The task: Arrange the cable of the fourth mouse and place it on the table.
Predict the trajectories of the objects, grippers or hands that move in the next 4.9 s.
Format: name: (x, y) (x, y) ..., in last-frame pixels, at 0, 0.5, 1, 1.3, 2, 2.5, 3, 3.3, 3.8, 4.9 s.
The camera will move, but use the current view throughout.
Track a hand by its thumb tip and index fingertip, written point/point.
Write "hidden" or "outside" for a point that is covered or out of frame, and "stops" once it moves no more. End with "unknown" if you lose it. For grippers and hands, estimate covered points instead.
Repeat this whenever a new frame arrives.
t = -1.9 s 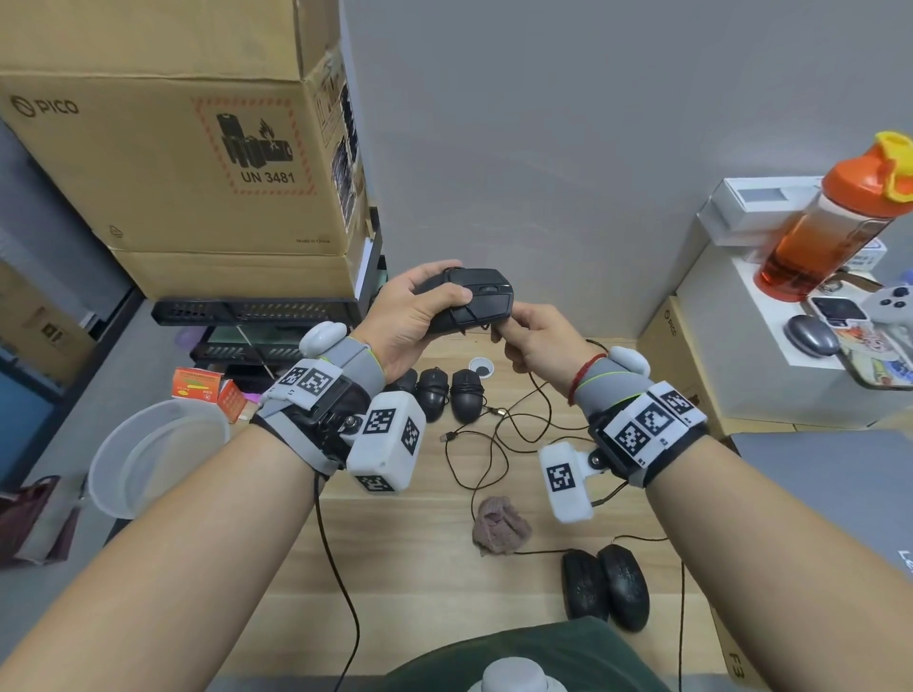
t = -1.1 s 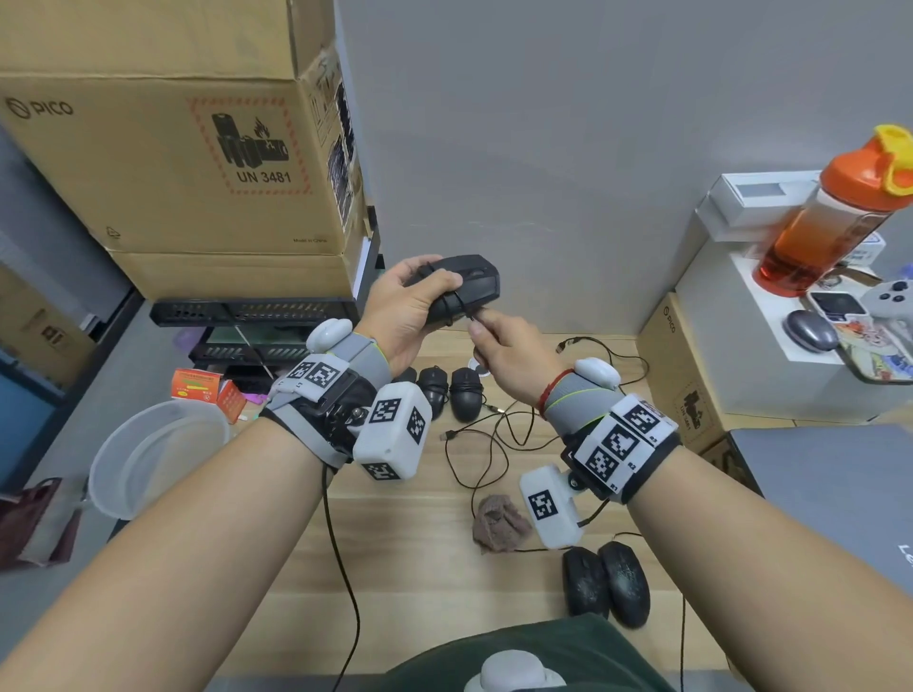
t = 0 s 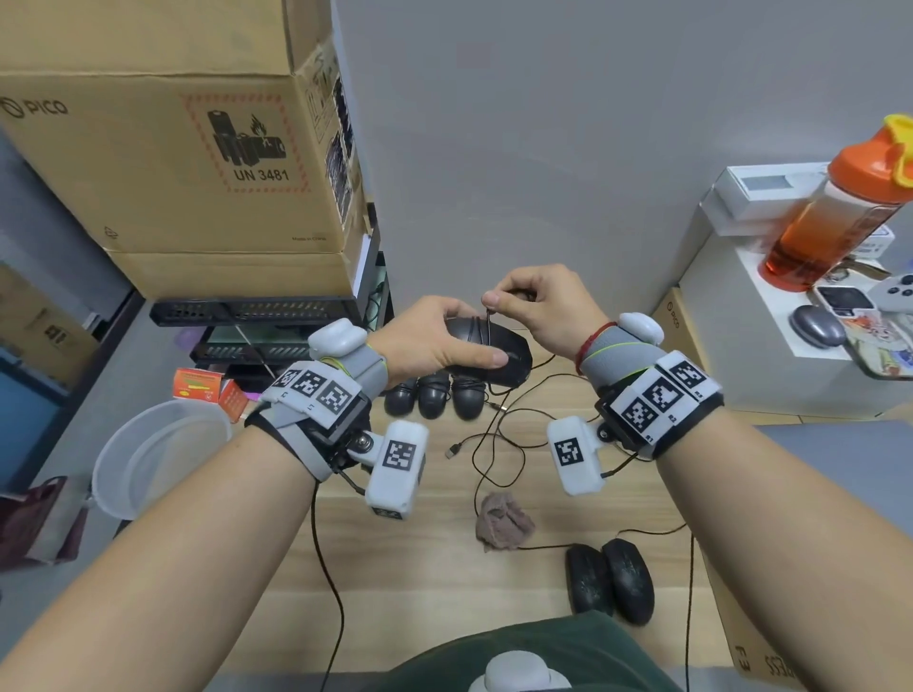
black wired mouse: (489, 351) (490, 304) (466, 299) (485, 344) (501, 307) (468, 324) (510, 331) (497, 276) (470, 338) (464, 302)
left hand: (505, 353)/(490, 326) (480, 288)/(485, 271) (468, 285)/(453, 276) (487, 318)/(479, 315) (478, 281)/(492, 265) (461, 295)/(462, 297) (512, 312)/(500, 278) (482, 252)/(475, 234) (480, 297)/(474, 308) (465, 254)/(460, 279)
right hand: (482, 293)/(493, 310) (485, 332)/(479, 346) (464, 338)/(462, 357) (487, 305)/(501, 322) (504, 326)/(501, 335) (471, 294)/(472, 318) (502, 270)/(512, 291) (489, 314)/(480, 332) (475, 300)/(481, 319) (467, 326)/(467, 343)

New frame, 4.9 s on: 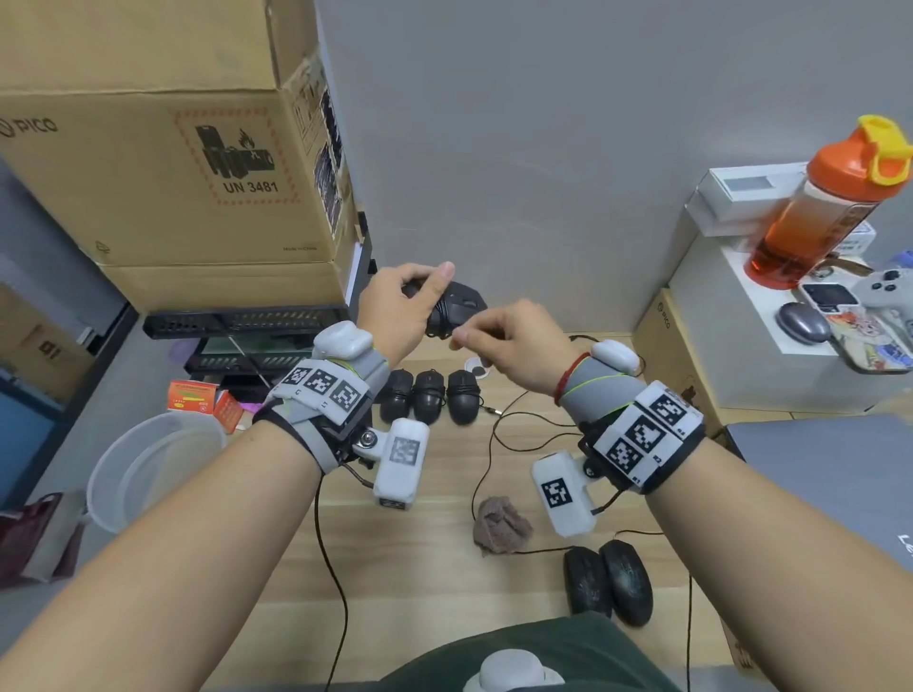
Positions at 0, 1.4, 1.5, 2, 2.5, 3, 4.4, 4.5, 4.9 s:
black wired mouse: (452, 307) (450, 293) (453, 297) (450, 315) (462, 360) (488, 387) (492, 387) stops
left hand: (451, 259)/(449, 285) (436, 260)/(435, 271) (442, 261)/(436, 273) (447, 278)/(432, 293) (471, 324)/(444, 328) (499, 338)/(492, 373) (478, 378)/(484, 387) (484, 373)/(487, 389) (484, 372)/(488, 386)
right hand: (456, 331)/(456, 348) (479, 325)/(465, 340) (480, 320)/(466, 333) (475, 309)/(495, 277) (474, 308)/(482, 316) (472, 317)/(481, 331) (558, 416)/(562, 418) (558, 411)/(560, 412) (530, 417)/(529, 420)

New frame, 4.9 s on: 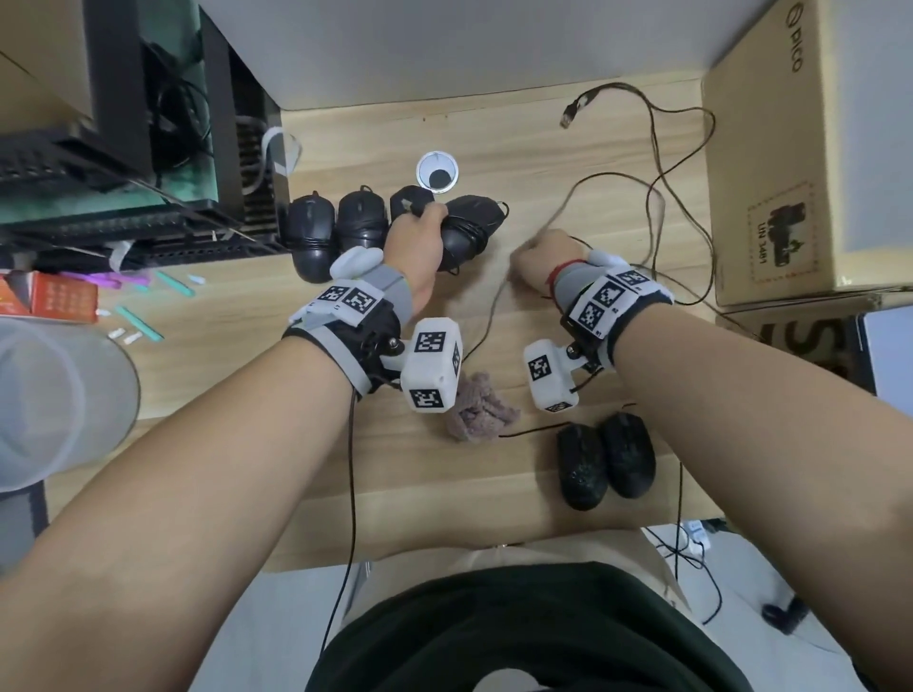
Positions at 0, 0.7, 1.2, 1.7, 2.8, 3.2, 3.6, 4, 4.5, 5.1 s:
black wired mouse: (466, 230) (493, 195) (490, 201) (482, 207) (467, 224) (468, 225) (475, 222) (479, 223) (478, 228) (480, 230)
left hand: (445, 205)/(453, 226) (482, 201)/(478, 205) (482, 254)/(457, 223) (483, 264)/(463, 227) (452, 259)/(448, 238) (447, 270)/(447, 250) (486, 277)/(468, 209) (452, 248)/(451, 219) (447, 253)/(460, 196) (456, 245)/(472, 184)
right hand: (521, 265)/(521, 263) (484, 214)/(487, 204) (488, 221)/(488, 219) (484, 227)/(480, 215) (482, 215)/(502, 207) (509, 256)/(504, 232) (484, 247)/(492, 224) (472, 240)/(502, 197) (475, 244)/(486, 222) (476, 246)/(472, 234)

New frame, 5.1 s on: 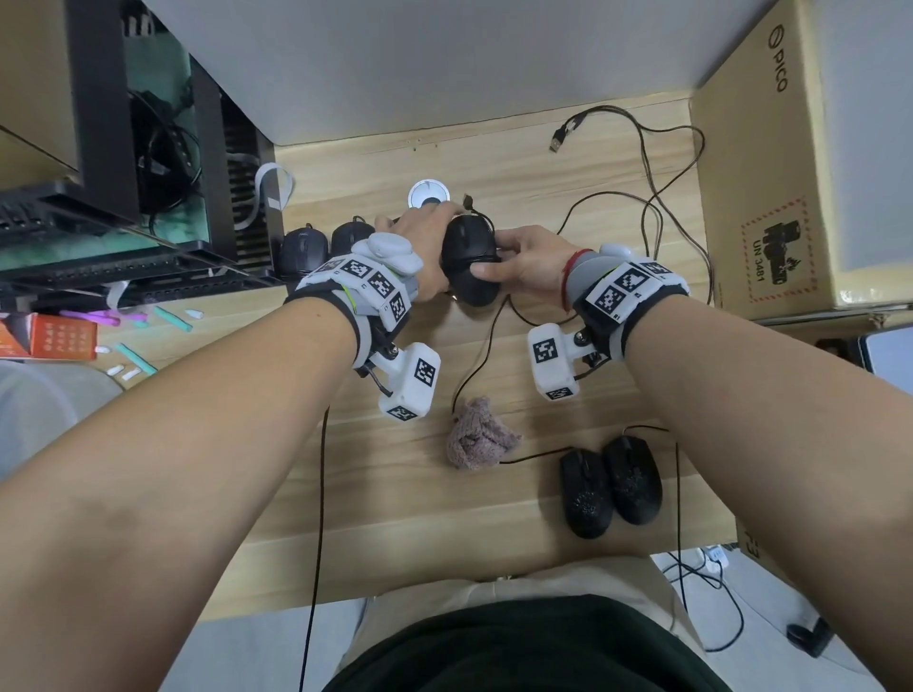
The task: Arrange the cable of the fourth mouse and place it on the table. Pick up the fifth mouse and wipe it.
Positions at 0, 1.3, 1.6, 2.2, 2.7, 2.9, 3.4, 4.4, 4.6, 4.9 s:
black wired mouse: (585, 492) (585, 492) (585, 492) (585, 492) (585, 492) (585, 492) (581, 491) (572, 487) (574, 509) (570, 591)
small mauve cloth: (481, 435) (481, 435) (481, 435) (481, 435) (481, 435) (481, 435) (480, 432) (622, 446) (607, 455) (587, 446)
left hand: (449, 273)/(462, 212) (438, 264)/(458, 236) (429, 260)/(453, 231) (421, 258)/(427, 217) (421, 275)/(417, 254) (430, 315)/(426, 303) (446, 429)/(447, 425) (605, 528)/(540, 481) (610, 537)/(541, 484) (565, 511)/(609, 506)
right hand: (467, 274)/(464, 261) (475, 262)/(473, 273) (465, 264)/(476, 256) (453, 257)/(484, 231) (467, 258)/(497, 230) (462, 318)/(482, 314) (487, 440)/(499, 431) (631, 466)/(620, 445) (615, 482)/(606, 455) (610, 499)/(575, 457)

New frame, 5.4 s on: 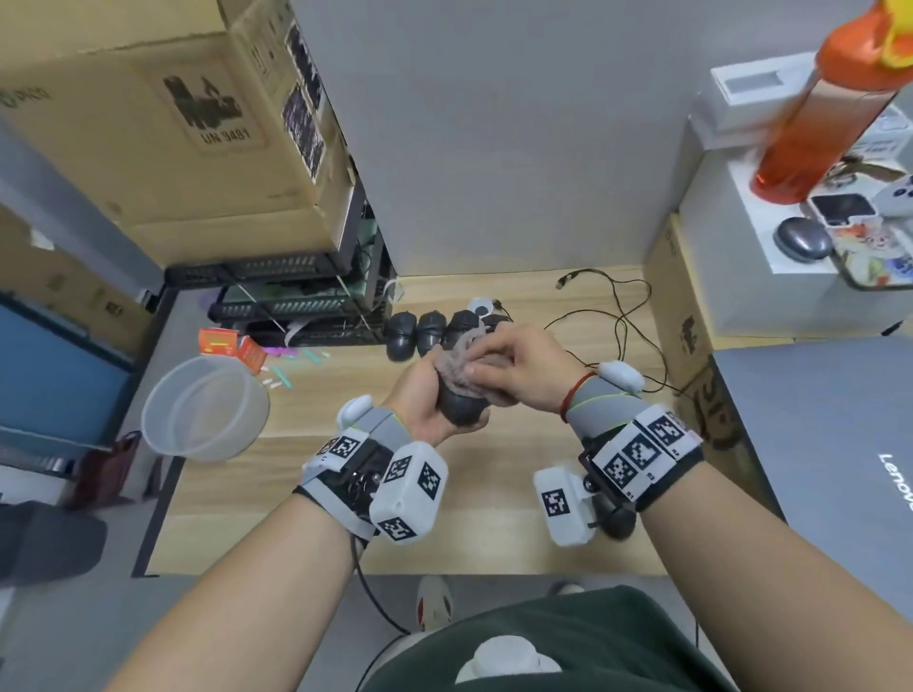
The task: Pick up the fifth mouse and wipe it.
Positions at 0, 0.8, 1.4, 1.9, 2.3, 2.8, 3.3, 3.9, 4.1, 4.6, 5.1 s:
black wired mouse: (459, 394) (427, 352) (441, 343) (436, 339) (452, 340) (438, 344) (434, 346) (431, 338) (442, 341) (429, 303) (436, 329)
small mauve cloth: (466, 362) (438, 372) (475, 314) (457, 317) (465, 296) (442, 329) (445, 321) (448, 321) (439, 307) (453, 317) (460, 300)
left hand: (451, 347)/(487, 357) (409, 323)/(443, 334) (418, 304)/(457, 312) (424, 292)/(469, 304) (434, 283)/(474, 293) (396, 275)/(472, 302) (444, 288)/(469, 301) (431, 286)/(460, 306) (429, 281)/(460, 291) (430, 266)/(472, 288) (385, 236)/(491, 293)
right hand: (467, 369)/(469, 371) (438, 409)/(442, 392) (462, 321)/(477, 311) (446, 338)/(460, 324) (446, 307)/(441, 296) (436, 352)/(430, 338) (444, 347)/(435, 329) (443, 340)/(436, 323) (433, 326)/(430, 307) (451, 346)/(446, 326) (443, 314)/(442, 301)

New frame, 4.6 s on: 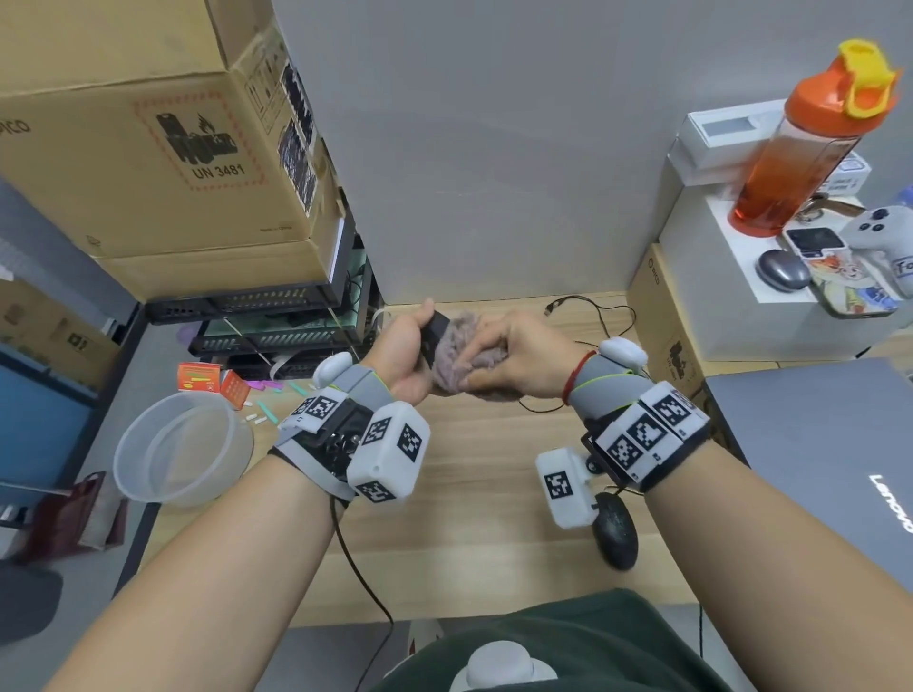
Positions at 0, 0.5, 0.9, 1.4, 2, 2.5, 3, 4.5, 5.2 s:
black wired mouse: (434, 340) (445, 367) (469, 380) (458, 359) (460, 361) (464, 349) (459, 341) (445, 336) (458, 349)
small mauve cloth: (459, 354) (467, 337) (492, 336) (492, 313) (507, 333) (500, 312) (492, 296) (482, 310) (488, 310)
left hand: (434, 302)/(477, 324) (393, 274)/(498, 330) (472, 284)/(512, 333) (451, 294)/(484, 323) (447, 296)/(473, 324) (425, 293)/(464, 327) (437, 295)/(464, 316) (421, 277)/(474, 305) (464, 277)/(493, 319)
right hand: (460, 383)/(455, 364) (452, 351)/(450, 339) (469, 327)/(462, 322) (486, 311)/(492, 308) (491, 313)/(487, 328) (480, 308)/(488, 318) (476, 291)/(502, 306) (462, 309)/(492, 308) (473, 305)/(479, 309)

